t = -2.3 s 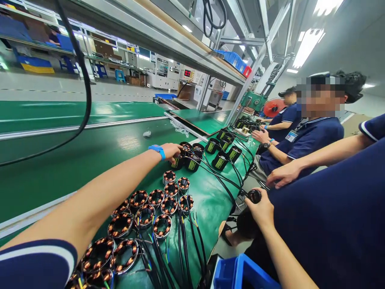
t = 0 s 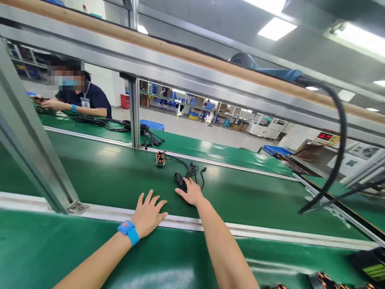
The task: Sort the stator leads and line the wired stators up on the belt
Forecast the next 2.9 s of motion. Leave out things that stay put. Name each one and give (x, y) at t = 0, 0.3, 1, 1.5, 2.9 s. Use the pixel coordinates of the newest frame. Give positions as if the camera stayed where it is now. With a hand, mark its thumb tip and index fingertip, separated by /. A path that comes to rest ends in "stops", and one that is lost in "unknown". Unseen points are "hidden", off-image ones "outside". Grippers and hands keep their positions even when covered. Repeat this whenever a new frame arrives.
copper-wound stator with black cable: (161, 158) (164, 160) (170, 160) (197, 175) outside
copper-wound stator with black cable: hidden hidden hidden (183, 173) outside
left hand: (164, 210)/(166, 201) (167, 210)/(170, 201) (168, 209)/(173, 201) (174, 198)/(171, 180) outside/(200, 284)
right hand: (177, 189)/(184, 177) (187, 205)/(199, 191) (218, 173)/(222, 166) (253, 180)/(251, 163) outside

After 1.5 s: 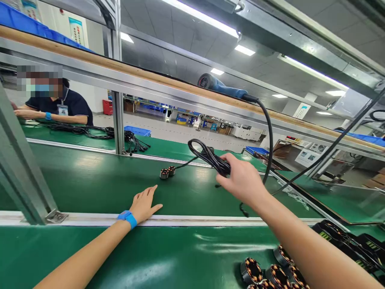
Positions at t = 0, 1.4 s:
copper-wound stator with black cable: (170, 171) outside
copper-wound stator with black cable: (164, 174) outside
left hand: (159, 201)/(157, 185) outside/(180, 271)
right hand: (221, 175)/(220, 162) outside

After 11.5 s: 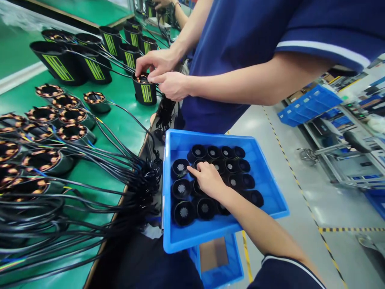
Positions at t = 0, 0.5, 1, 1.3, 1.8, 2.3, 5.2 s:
black cylindrical housing with green label: (180, 169) (179, 168) hidden hidden outside outside hidden
right hand: (199, 174)/(188, 166) (176, 176)/(178, 157) unknown

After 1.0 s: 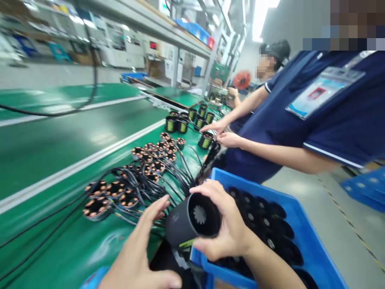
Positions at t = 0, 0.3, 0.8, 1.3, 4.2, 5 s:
black cylindrical housing with green label: (191, 220) (152, 231) (161, 230) (146, 218) hidden hidden
left hand: (173, 279)/(161, 207) (142, 265)/(164, 202) (150, 255)/(162, 200) (155, 220)/(144, 195) outside outside
right hand: (191, 244)/(191, 193) (147, 278)/(152, 190) (159, 250)/(151, 200) (158, 228)/(147, 200) (172, 204)/(174, 193) outside

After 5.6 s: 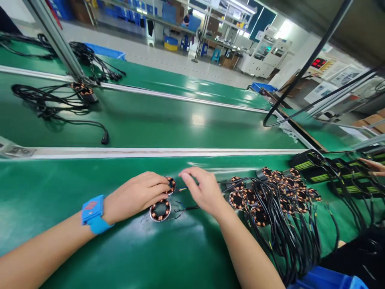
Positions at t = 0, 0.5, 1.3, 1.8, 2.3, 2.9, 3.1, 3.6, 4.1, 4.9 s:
copper-wound stator with black cable: (169, 185) (168, 185) (167, 184) (182, 177) (214, 189) (220, 192) (219, 192) (233, 197) (229, 203) (234, 206)
copper-wound stator with black cable: (160, 210) (160, 210) (161, 206) (169, 190) (201, 192) (207, 197) (206, 200) (211, 207) hidden hidden
left hand: (166, 198)/(171, 192) (163, 191)/(177, 192) (157, 190)/(162, 190) (171, 179)/(177, 182) (204, 186)/(209, 191) (226, 196)/(237, 188) (231, 205)/(240, 195) (246, 214)/(243, 211) (239, 209)/(237, 219) (240, 212)/(241, 218)
right hand: (185, 177)/(181, 182) (183, 175)/(183, 183) (270, 216)/(281, 205) unknown

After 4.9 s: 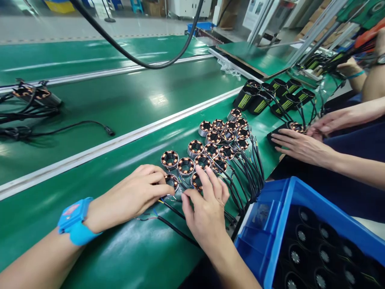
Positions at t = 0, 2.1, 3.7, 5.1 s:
copper-wound stator with black cable: (170, 185) (212, 172) (179, 162) (179, 162)
stators with bundled black cables: (35, 96) (35, 96) (35, 96) (141, 77)
left hand: (166, 193)/(175, 195) (216, 191)/(225, 167) (126, 165)/(122, 152) (136, 198)/(134, 172)
right hand: (185, 192)/(185, 194) (243, 224)/(251, 216) unknown

